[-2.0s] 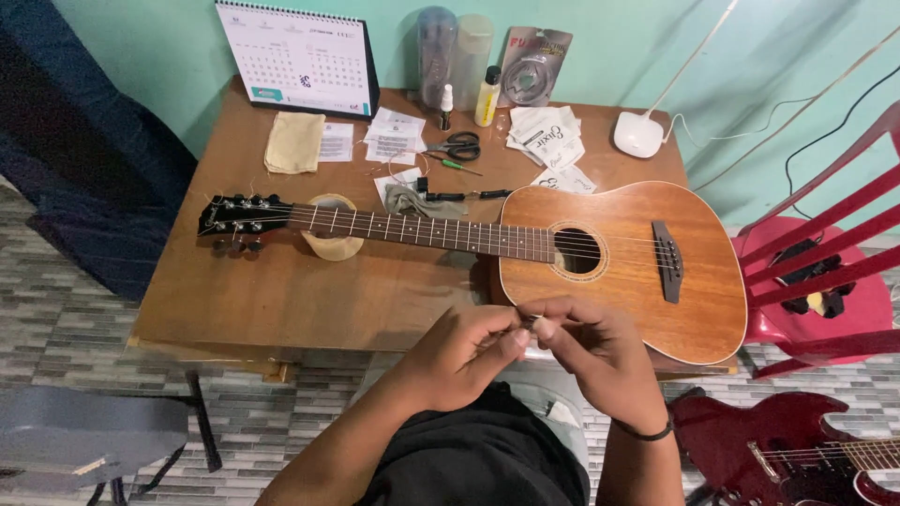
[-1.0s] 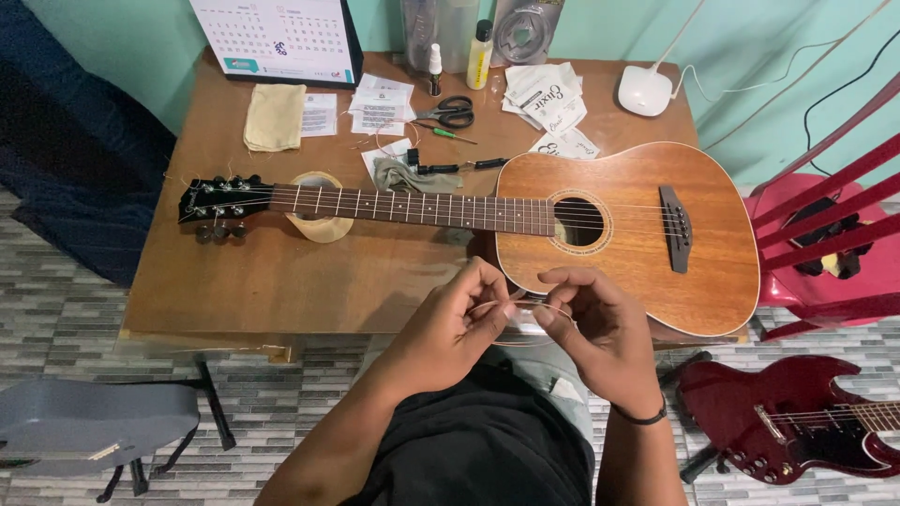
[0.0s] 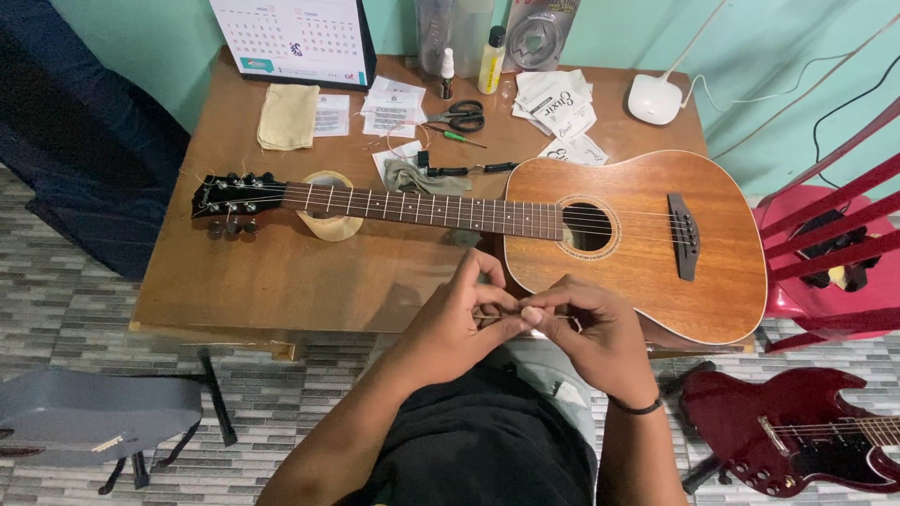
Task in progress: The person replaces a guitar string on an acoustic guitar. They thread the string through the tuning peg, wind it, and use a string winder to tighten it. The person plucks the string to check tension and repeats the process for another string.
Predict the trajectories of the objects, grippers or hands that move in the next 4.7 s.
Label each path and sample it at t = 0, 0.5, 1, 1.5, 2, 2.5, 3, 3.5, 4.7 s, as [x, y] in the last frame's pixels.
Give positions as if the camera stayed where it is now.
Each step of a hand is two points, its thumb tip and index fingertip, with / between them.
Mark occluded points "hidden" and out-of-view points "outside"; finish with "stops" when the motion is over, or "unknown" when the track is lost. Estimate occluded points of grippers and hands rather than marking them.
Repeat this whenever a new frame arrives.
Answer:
thin bronze guitar string: [517, 315] [525, 315] [531, 285] [527, 255] [488, 256] [498, 197] [533, 170] [598, 219] [611, 119]
left hand: [528, 320]/[506, 287] [510, 308]/[503, 272] [485, 280]/[474, 265] [455, 258]/[431, 252] [229, 209]/[241, 225] [515, 258]/[536, 246] [578, 216]/[598, 207] [588, 142]/[611, 160] [500, 29]/[480, 76]
right hand: [524, 314]/[523, 307] [532, 321]/[538, 315] [565, 290]/[584, 281] [614, 276]/[614, 262] [699, 336]/[697, 348] [590, 291]/[595, 291] [586, 295]/[577, 294] [626, 304]/[633, 279] [708, 238]/[726, 217]

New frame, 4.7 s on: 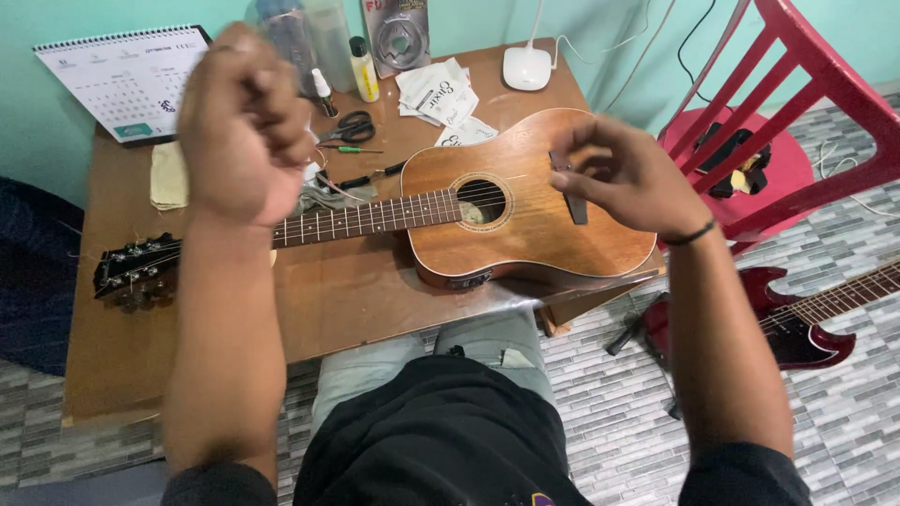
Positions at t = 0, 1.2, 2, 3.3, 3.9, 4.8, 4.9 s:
thin bronze guitar string: [408, 98] [404, 63] [384, 110] [372, 201] [232, 237] [128, 266] [124, 268]
left hand: [251, 45]/[252, 91] [238, 31]/[242, 71] [238, 115]/[236, 156] [229, 195]/[234, 212] [168, 260]/[175, 238] [125, 265]/[109, 250] [105, 263]/[106, 250]
right hand: [551, 180]/[560, 158] [594, 180]/[592, 177] [592, 177]/[590, 168] [552, 206]/[546, 196] [278, 233]/[273, 230] [123, 267]/[125, 269] [118, 266]/[120, 268]

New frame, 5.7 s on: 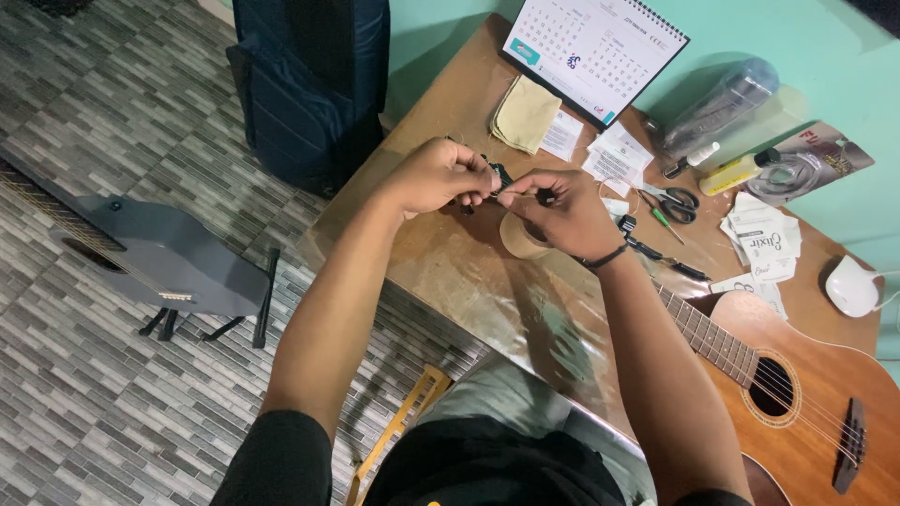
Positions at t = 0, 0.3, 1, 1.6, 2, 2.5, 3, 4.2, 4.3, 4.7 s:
thin bronze guitar string: [501, 194] [502, 193] [508, 188] [512, 188] [509, 180] [505, 179] [499, 172] [501, 198] [501, 201] [494, 195]
left hand: [499, 187]/[493, 187] [502, 188]/[482, 195] [500, 177]/[499, 183] [504, 177]/[496, 175] [495, 158]/[489, 164] [500, 169]/[492, 163] [494, 168]/[497, 175] [491, 194]/[488, 171] [489, 202]/[486, 173] [476, 192]/[467, 160]
right hand: [504, 209]/[504, 206] [503, 207]/[502, 203] [510, 205]/[510, 199] [515, 206]/[515, 199] [516, 189]/[516, 184] [505, 189]/[504, 183] [505, 179]/[505, 173] [506, 204]/[506, 196] stops

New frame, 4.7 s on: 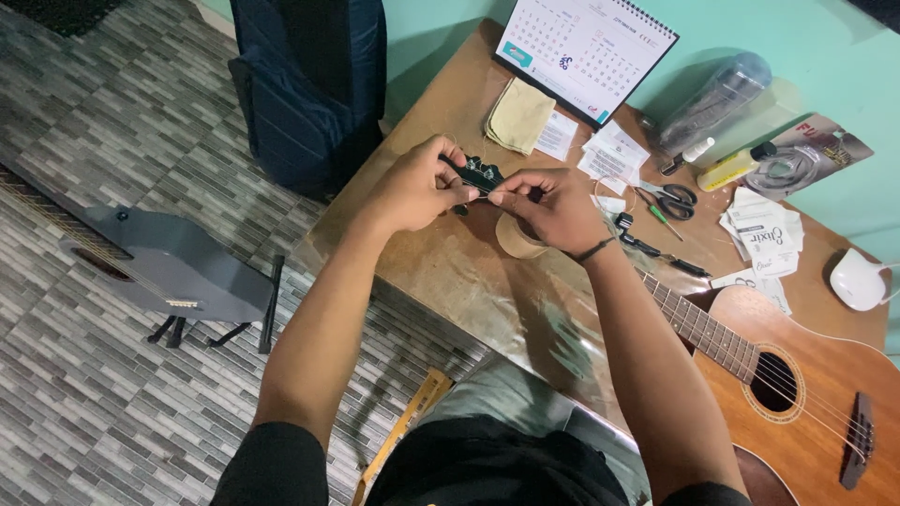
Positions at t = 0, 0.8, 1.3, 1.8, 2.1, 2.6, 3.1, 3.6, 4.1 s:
left hand: [469, 193]/[460, 162] [483, 179]/[465, 154] [474, 164]/[466, 152] [472, 182]/[474, 180] [465, 181]/[470, 178] [470, 192]/[478, 188] [471, 185]/[472, 183] [471, 189]/[476, 188] [475, 195]/[480, 191]
right hand: [493, 203]/[495, 201] [482, 185]/[484, 181] [491, 183]/[487, 180] [485, 192]/[485, 191] [491, 198]/[490, 196] [490, 199]/[491, 195] [491, 186]/[491, 184] [494, 193]/[494, 191] [501, 203]/[496, 197]

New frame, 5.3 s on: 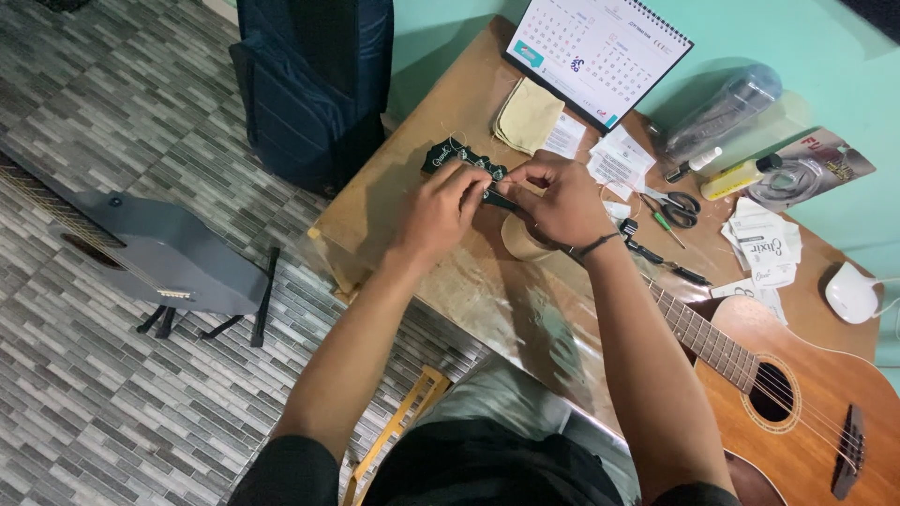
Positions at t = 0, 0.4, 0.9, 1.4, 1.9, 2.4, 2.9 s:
right hand: [503, 189]/[502, 187] [511, 194]/[509, 189] [517, 202]/[514, 198] [516, 200]/[513, 194] [512, 201]/[513, 196] [505, 204]/[507, 199] [500, 199]/[503, 203]

